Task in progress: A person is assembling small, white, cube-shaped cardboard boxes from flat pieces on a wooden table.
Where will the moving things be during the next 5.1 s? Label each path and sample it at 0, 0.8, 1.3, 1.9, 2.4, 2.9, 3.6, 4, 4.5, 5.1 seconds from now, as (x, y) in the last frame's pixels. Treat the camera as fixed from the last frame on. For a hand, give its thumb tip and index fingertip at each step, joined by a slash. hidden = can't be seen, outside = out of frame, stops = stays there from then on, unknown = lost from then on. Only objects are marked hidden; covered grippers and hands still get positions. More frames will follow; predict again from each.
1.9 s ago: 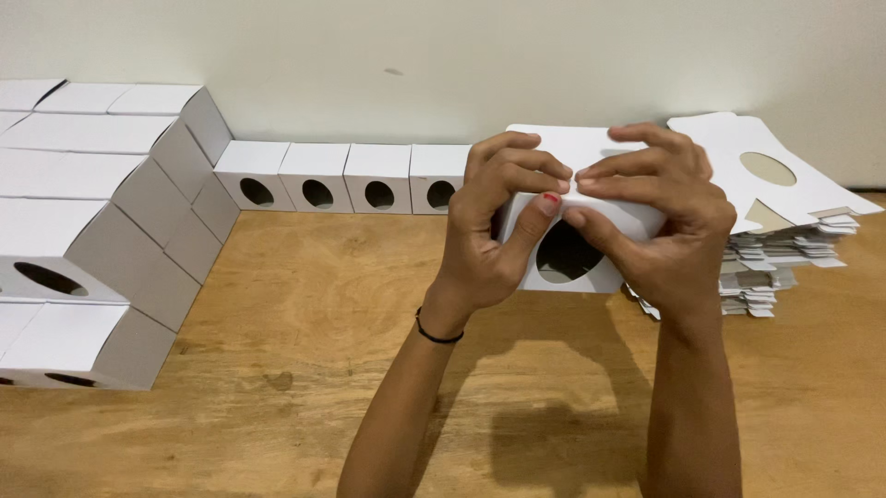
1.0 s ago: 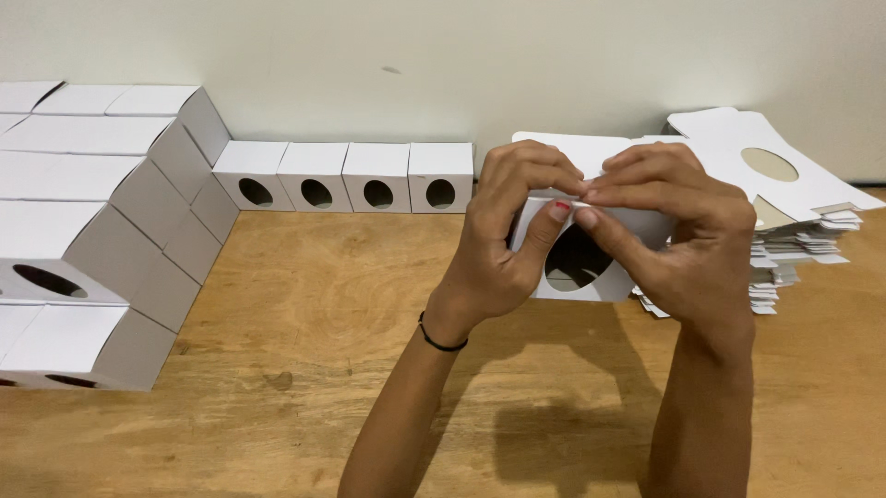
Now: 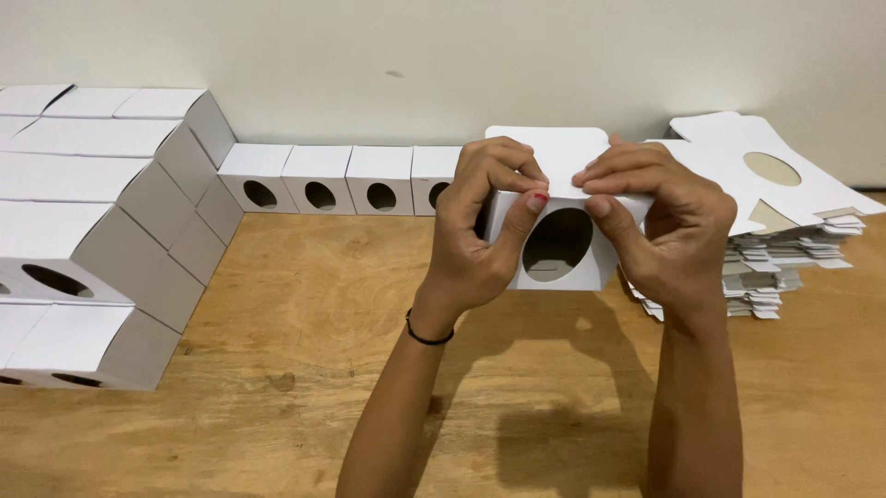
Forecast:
white cardboard box with oval window: (561, 210) (549, 205) (544, 203) (554, 209) (583, 171) (566, 167) (553, 230) (560, 225) (571, 207) (569, 249)
left hand: (537, 198)/(538, 205) (522, 188)/(520, 193) (508, 184)/(508, 189) (514, 195)/(514, 198) (503, 181)/(485, 131) (587, 277)/(491, 117) (537, 313)/(531, 168) (530, 288)/(533, 166) (582, 220)/(572, 177) (525, 203)/(530, 197)
right hand: (588, 198)/(592, 203) (595, 189)/(598, 193) (614, 196)/(608, 181) (642, 202)/(633, 175) (615, 277)/(682, 109) (560, 273)/(660, 120) (566, 325)/(593, 138) (562, 316)/(607, 129) (550, 236)/(648, 110) (619, 208)/(615, 187)

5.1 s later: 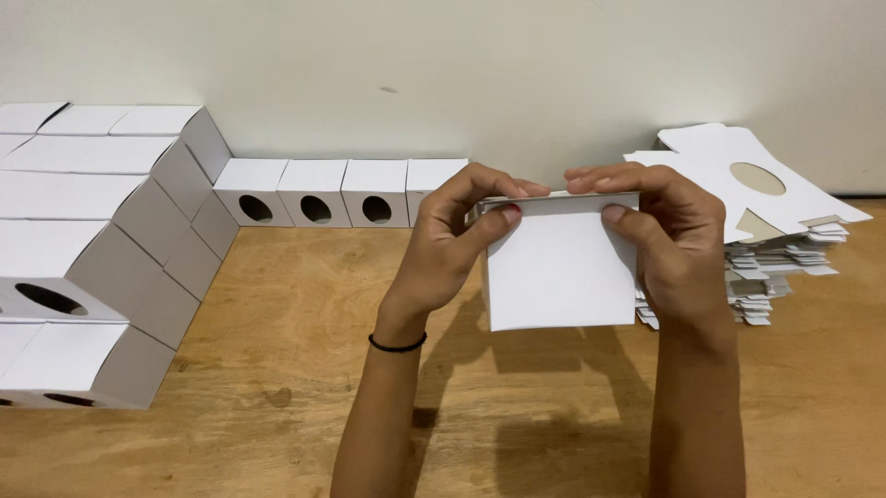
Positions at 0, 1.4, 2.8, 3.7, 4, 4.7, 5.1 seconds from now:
white cardboard box with oval window: (561, 260) (576, 261) (571, 293) (558, 308) (554, 305) (562, 298) (584, 278)
left hand: (517, 217)/(521, 211) (547, 220)/(549, 213) (567, 224)/(567, 225) (549, 217)/(545, 233) (546, 213)/(556, 227) (523, 245)/(554, 184) (553, 342)/(559, 200)
right hand: (608, 220)/(603, 200) (598, 223)/(606, 196) (579, 237)/(570, 216) (585, 231)/(590, 238) (589, 221)/(584, 229) (683, 165)/(638, 200) (739, 154)/(681, 167)

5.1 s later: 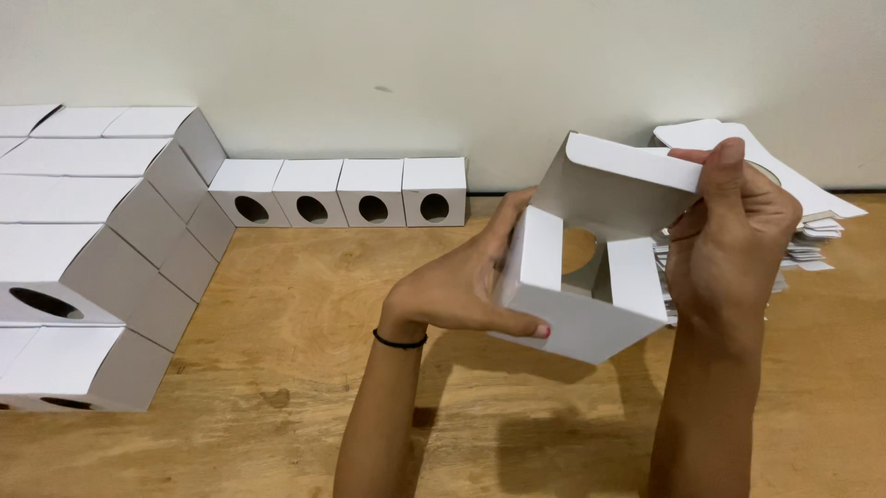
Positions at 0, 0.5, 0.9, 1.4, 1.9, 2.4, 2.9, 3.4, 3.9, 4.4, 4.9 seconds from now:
white cardboard box with oval window: (581, 277) (562, 272) (539, 261) (546, 262) (551, 259) (552, 234) (531, 178) (570, 185) (547, 234) (464, 245) (434, 229)
left hand: (551, 341)/(556, 198) (532, 300)/(526, 195) (530, 303)/(531, 210) (536, 312)/(540, 210) (537, 312)/(537, 206) (535, 291)/(519, 195) (550, 243)/(479, 129) (545, 245)/(552, 172) (455, 211)/(438, 128) (454, 254)/(434, 194) (430, 259)/(416, 218)
right hand: (736, 151)/(678, 165) (603, 232)/(616, 198) (607, 281)/(601, 242) (616, 277)/(608, 249) (625, 276)/(604, 251) (638, 279)/(597, 239) (582, 244)/(609, 152) (541, 249)/(632, 124) (581, 275)/(591, 147) (492, 273)/(502, 207) (461, 257)/(476, 215)

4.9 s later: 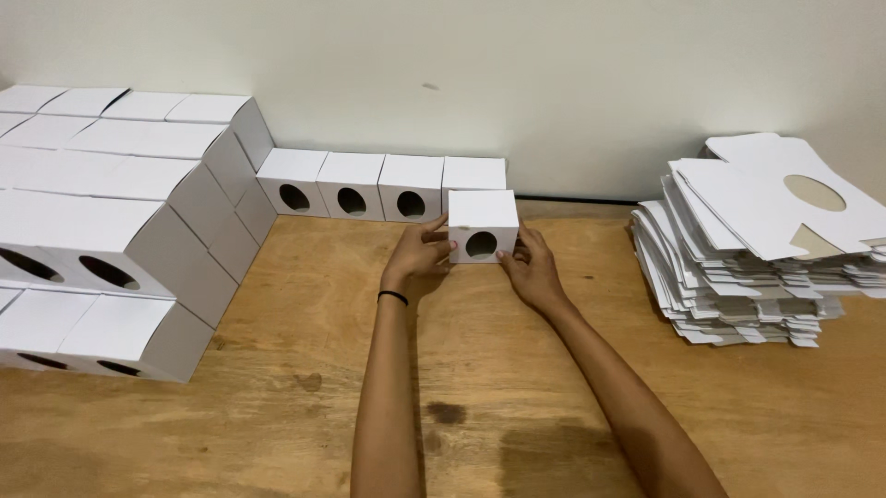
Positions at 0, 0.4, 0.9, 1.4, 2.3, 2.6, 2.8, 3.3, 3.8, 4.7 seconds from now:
white cardboard box blank with oval window: (792, 196) (792, 196) (792, 196) (792, 196) (788, 195) (635, 170) (573, 126) (607, 159) (617, 173) (643, 178)
left hand: (465, 258)/(453, 216) (449, 253)/(440, 237) (428, 252)/(419, 203) (574, 271)/(589, 268) (567, 271)/(571, 270) (545, 234)/(596, 204) (534, 197)/(555, 187) (551, 245)/(552, 251) (539, 270)/(522, 282) (558, 243)/(558, 176)
right hand: (495, 258)/(513, 217) (494, 266)/(507, 227) (511, 248)/(529, 224) (714, 232)/(742, 222) (728, 230)/(723, 225) (607, 246)/(604, 243) (546, 283)/(547, 249) (544, 239)/(614, 153) (532, 264)/(610, 197) (584, 279)/(599, 208)

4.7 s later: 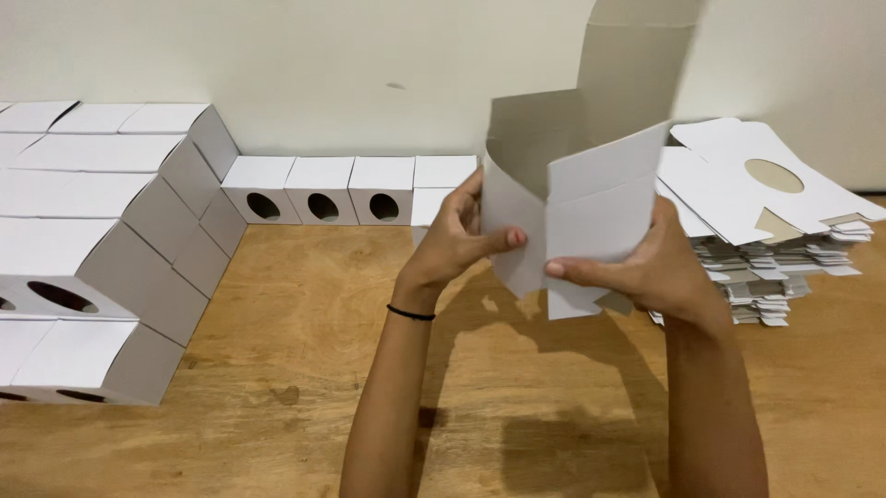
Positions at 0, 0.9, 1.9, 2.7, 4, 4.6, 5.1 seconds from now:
white cardboard box blank with oval window: (574, 187) (541, 178) (525, 199) (596, 152) (549, 143) (574, 133) (562, 140)
left hand: (525, 243)/(525, 174) (426, 158)/(456, 195) (490, 167)/(533, 177) (536, 215)/(510, 128) (495, 185)/(484, 175) (522, 180)/(521, 248) (542, 201)/(540, 251)
right hand: (552, 279)/(565, 205) (639, 199)/(615, 151) (548, 269)/(544, 194) (641, 170)/(663, 147) (573, 187)/(569, 233) (593, 195)/(591, 236) (555, 203)/(565, 243)

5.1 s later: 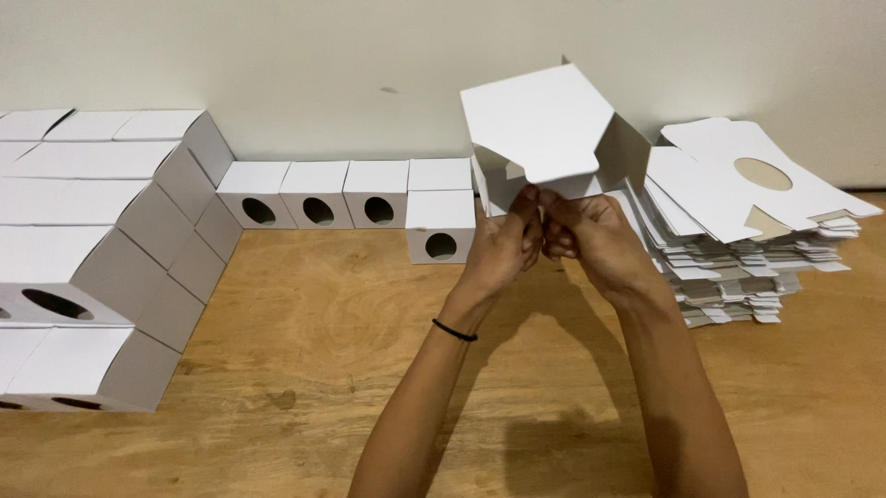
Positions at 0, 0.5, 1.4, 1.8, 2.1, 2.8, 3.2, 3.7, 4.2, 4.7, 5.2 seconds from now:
white cardboard box blank with oval window: (550, 142) (570, 134) (550, 218) (548, 206) (534, 196) (535, 184) (545, 193) (577, 223) (567, 218) (571, 218) (573, 212)
left hand: (532, 203)/(531, 252) (546, 212)/(492, 229) (528, 282)/(531, 183) (563, 273)/(527, 175) (528, 228)/(484, 157) (535, 229)/(484, 136) (561, 257)/(511, 149) (598, 304)/(570, 179) (589, 292)/(553, 174) stops
right hand: (545, 204)/(556, 244) (566, 191)/(565, 229) (571, 268)/(550, 239) (577, 262)/(558, 222) (646, 168)/(688, 135) (595, 185)/(613, 138) (614, 180)/(578, 173) (616, 185)/(597, 181) (608, 197)/(657, 239) (624, 177)/(638, 235) (647, 172)/(684, 229)

